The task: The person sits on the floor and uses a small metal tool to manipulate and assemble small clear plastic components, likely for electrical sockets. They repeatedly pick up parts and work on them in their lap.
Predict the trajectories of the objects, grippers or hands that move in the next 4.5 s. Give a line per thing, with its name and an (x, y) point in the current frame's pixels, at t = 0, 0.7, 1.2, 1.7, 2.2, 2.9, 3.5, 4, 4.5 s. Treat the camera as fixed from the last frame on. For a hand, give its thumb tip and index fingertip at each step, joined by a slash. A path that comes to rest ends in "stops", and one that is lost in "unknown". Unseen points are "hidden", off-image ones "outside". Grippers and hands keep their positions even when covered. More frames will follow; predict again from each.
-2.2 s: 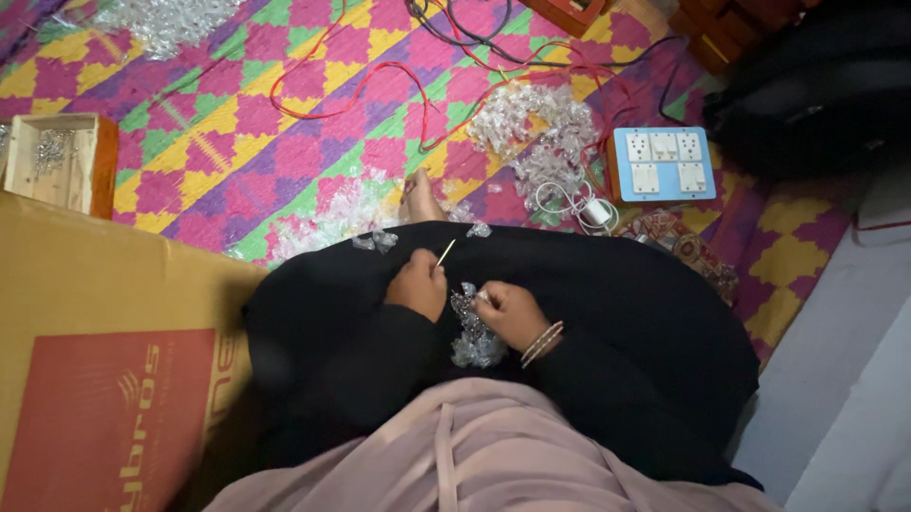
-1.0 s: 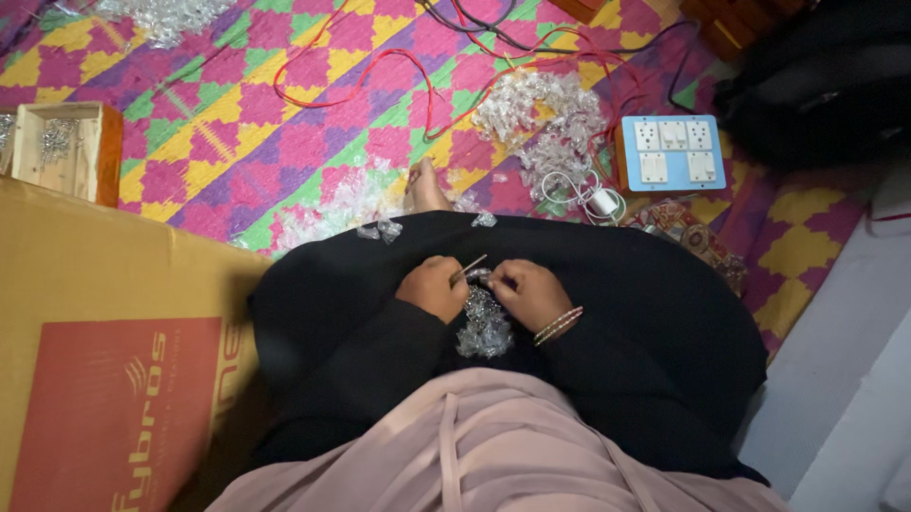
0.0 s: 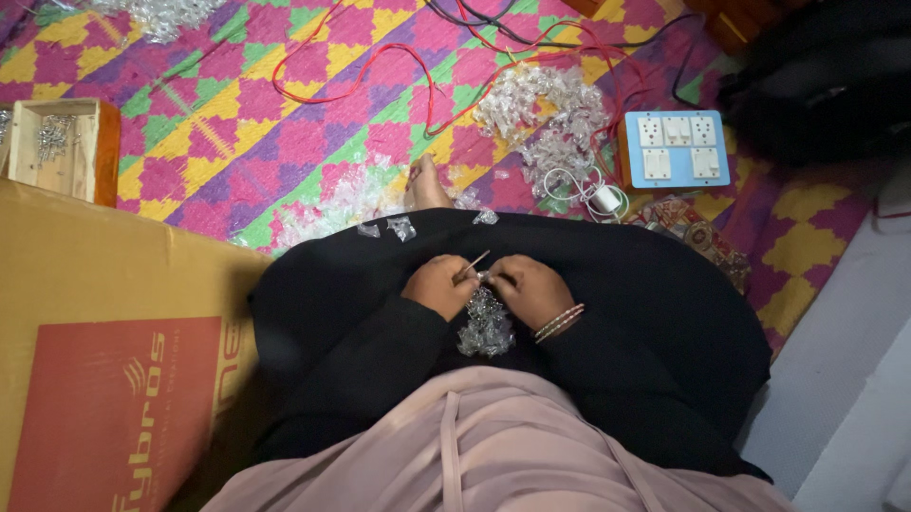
thin metal pick tool: (477, 260) (482, 265) (492, 288) (501, 309) (500, 308) (464, 249) (476, 256) (470, 248) (490, 261)
left hand: (474, 281)/(469, 277) (478, 280)/(477, 279) (364, 205)/(364, 190) (487, 302)/(487, 303) (489, 294)/(482, 292) (476, 277)/(475, 278) (483, 280)/(478, 279) (481, 273)/(472, 270) (486, 281)/(480, 277)
right hand: (494, 279)/(493, 274) (493, 278)/(493, 274) (501, 261)/(501, 243) (516, 247)/(518, 230) (513, 252)/(513, 235) (492, 274)/(493, 278) stops

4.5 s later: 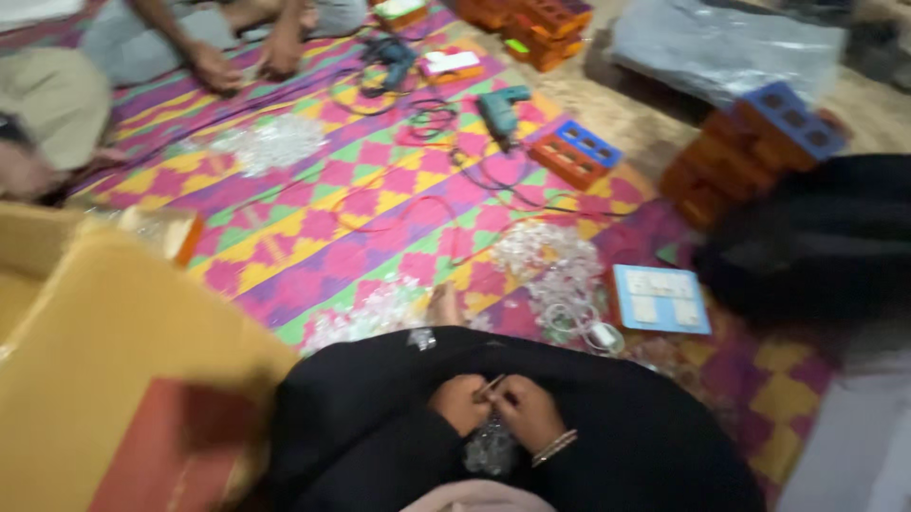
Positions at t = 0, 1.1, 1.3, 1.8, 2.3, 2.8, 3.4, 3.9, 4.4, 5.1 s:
thin metal pick tool: (492, 384) (498, 379) (486, 370) (501, 389) (484, 376) (469, 365) (497, 393) (438, 333) (458, 356) (490, 393)
small clear screw packet: (491, 395) (497, 393) (496, 398) (509, 389) (493, 399) (480, 407) (493, 403) hidden hidden hidden
small clear plastic packet: (421, 338) (421, 338) (421, 338) (421, 338) (421, 338) (421, 338) (421, 338) (423, 327) (424, 315) (488, 401)
left hand: (488, 403)/(482, 399) (494, 394)/(488, 394) (489, 392)/(481, 384) (489, 403)/(495, 393) (490, 403)/(488, 400) (469, 380)/(460, 377) (496, 408)/(490, 406) (441, 343)/(432, 342) (428, 321)/(415, 312) (488, 403)/(478, 404)
right hand: (492, 396)/(496, 397) (503, 403)/(496, 404) (502, 396)/(497, 397) (515, 378)/(509, 382) (494, 394)/(494, 391) (492, 411)/(488, 411) (494, 411)/(492, 402) (501, 402)/(499, 398) (500, 395)/(498, 391) (492, 402)/(489, 405)

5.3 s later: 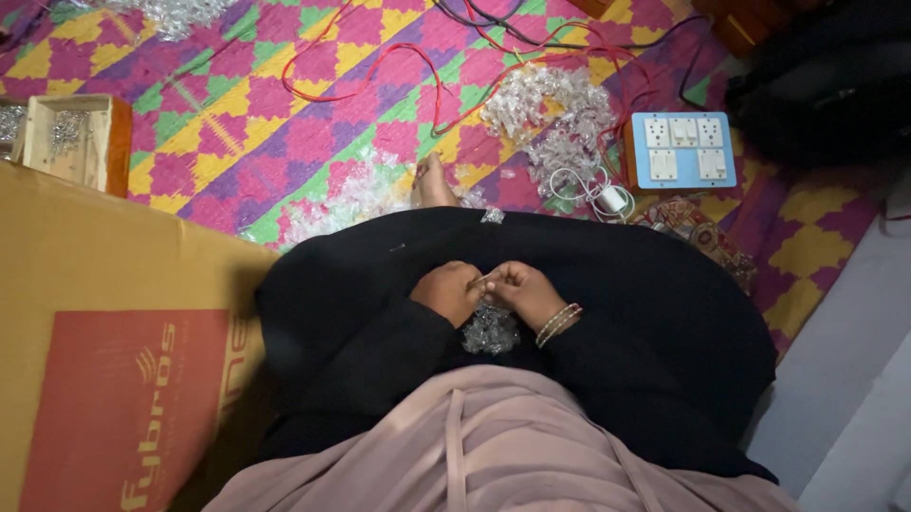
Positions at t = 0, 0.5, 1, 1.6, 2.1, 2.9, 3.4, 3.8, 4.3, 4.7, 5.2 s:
thin metal pick tool: (483, 277) (498, 299) (514, 320) (467, 254) (472, 259) (465, 252) (471, 266) (496, 274) (486, 282) (495, 263) (485, 277)
small clear screw packet: hidden hidden hidden (481, 281) (489, 276) (481, 275) (477, 282) (509, 258) (496, 275) stops
left hand: (480, 286)/(472, 285) (387, 218)/(378, 215) (503, 313)/(503, 310) (473, 279)/(474, 280) (484, 285)/(482, 280) (478, 283)/(470, 281) (470, 281)/(465, 280) (487, 288)/(491, 276) (478, 291)/(480, 287) (483, 280)/(476, 275) (469, 276)/(462, 277)
right hand: (489, 283)/(489, 284) (499, 279)/(499, 266) (521, 245)/(520, 234) (483, 287)/(485, 287) (497, 274)/(492, 277) (494, 275)/(491, 277) (482, 292)/(480, 292) (510, 257)/(506, 268) (496, 272)/(496, 269) (489, 272)/(490, 258) (489, 293)/(486, 295)

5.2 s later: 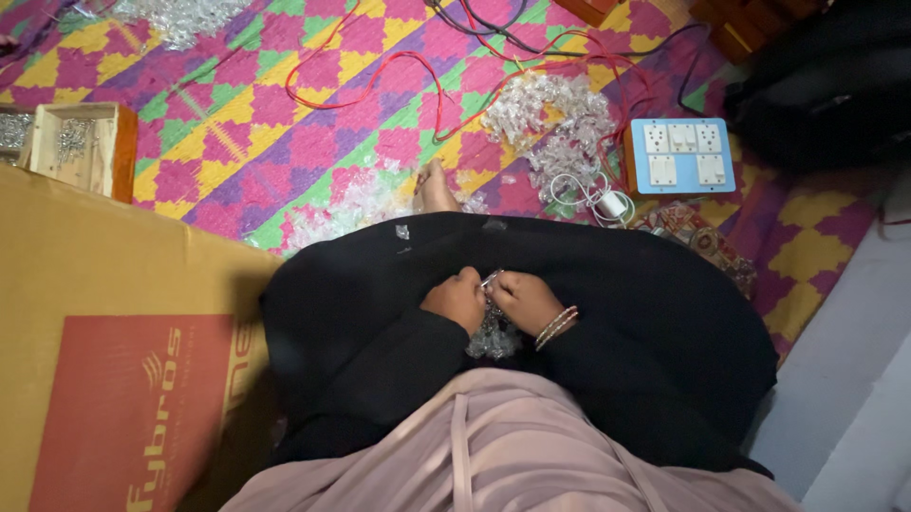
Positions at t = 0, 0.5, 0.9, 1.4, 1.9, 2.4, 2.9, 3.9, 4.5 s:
thin metal pick tool: (487, 282) (488, 271) (487, 269) (486, 268) (484, 266) (484, 273) (478, 267) (468, 254) (483, 262)
left hand: (471, 281)/(464, 282) (490, 295)/(478, 291) (497, 303)/(489, 303) (389, 228)/(379, 204) (486, 283)/(477, 282) (479, 285)/(472, 285) (365, 214)/(358, 206) (475, 274)/(476, 276) (485, 284)/(480, 285)
right hand: (491, 298)/(488, 300) (491, 293)/(494, 293) (489, 302)/(490, 291) (496, 287)/(495, 279) (494, 279)/(491, 280) (491, 282)/(490, 282) (508, 268)/(507, 258) (485, 285)/(485, 286) (495, 276)/(495, 280)

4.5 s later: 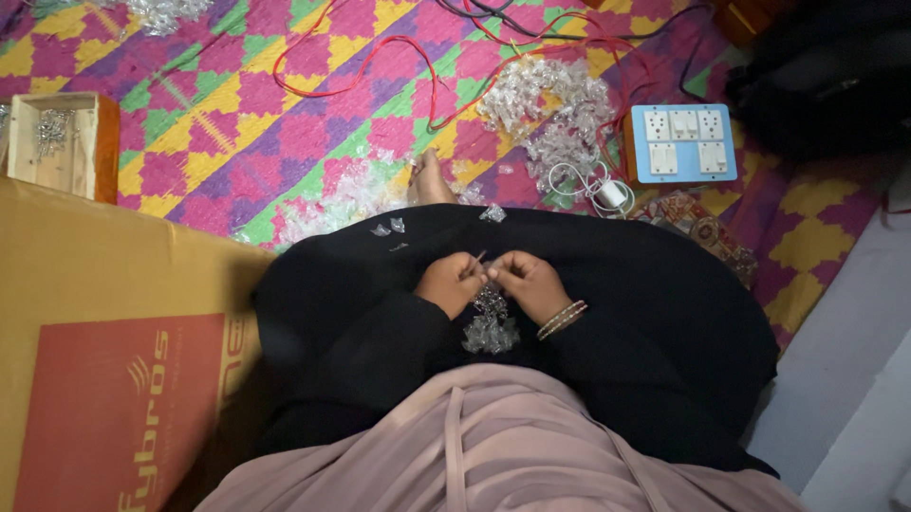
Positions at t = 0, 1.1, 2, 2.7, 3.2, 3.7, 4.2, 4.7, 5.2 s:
thin metal pick tool: (480, 257) (490, 274) (489, 266) (493, 267) (493, 266) (492, 276) (494, 267) stops
right hand: (492, 271)/(492, 275) (501, 260)/(498, 262) (488, 279)/(489, 284) (491, 282)/(491, 287) (492, 283)/(491, 290) (493, 277)/(486, 277) (501, 274)/(493, 268) (503, 261)/(503, 258) (497, 264)/(491, 256)

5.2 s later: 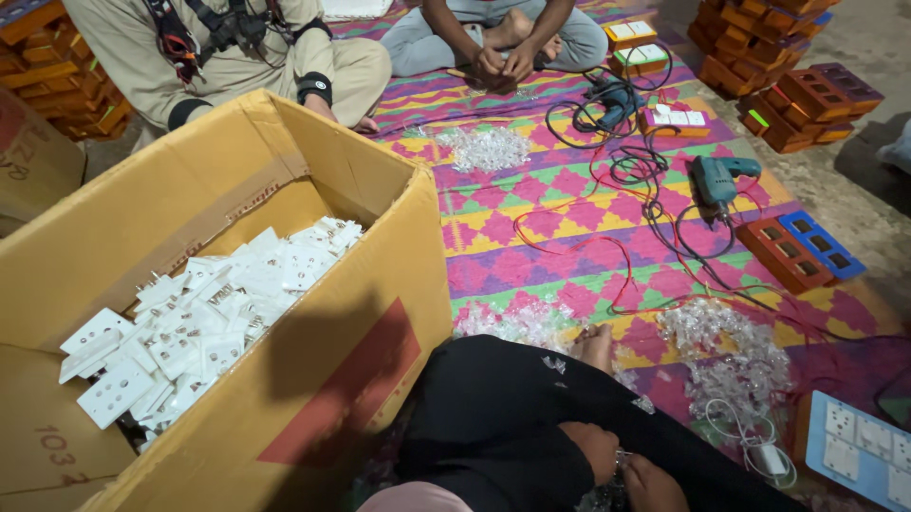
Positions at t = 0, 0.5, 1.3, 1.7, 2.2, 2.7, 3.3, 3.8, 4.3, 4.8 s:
thin metal pick tool: (623, 454) (629, 455) (643, 464) (638, 457) (623, 439) stops
left hand: (610, 460)/(606, 456) (617, 459)/(610, 457) (628, 483)/(631, 471) (621, 475)/(619, 466) (611, 458)/(607, 460) (611, 455)/(607, 453) (606, 448)/(600, 446) (608, 455)/(609, 451) stops
right hand: (623, 463)/(618, 453) (620, 464)/(614, 447) (626, 490)/(626, 483) (621, 474)/(628, 482) (629, 462)/(624, 467) (618, 468)/(613, 483) (616, 474)/(616, 487) (625, 473)/(621, 476) (623, 468)/(621, 473) (611, 476)/(613, 478)

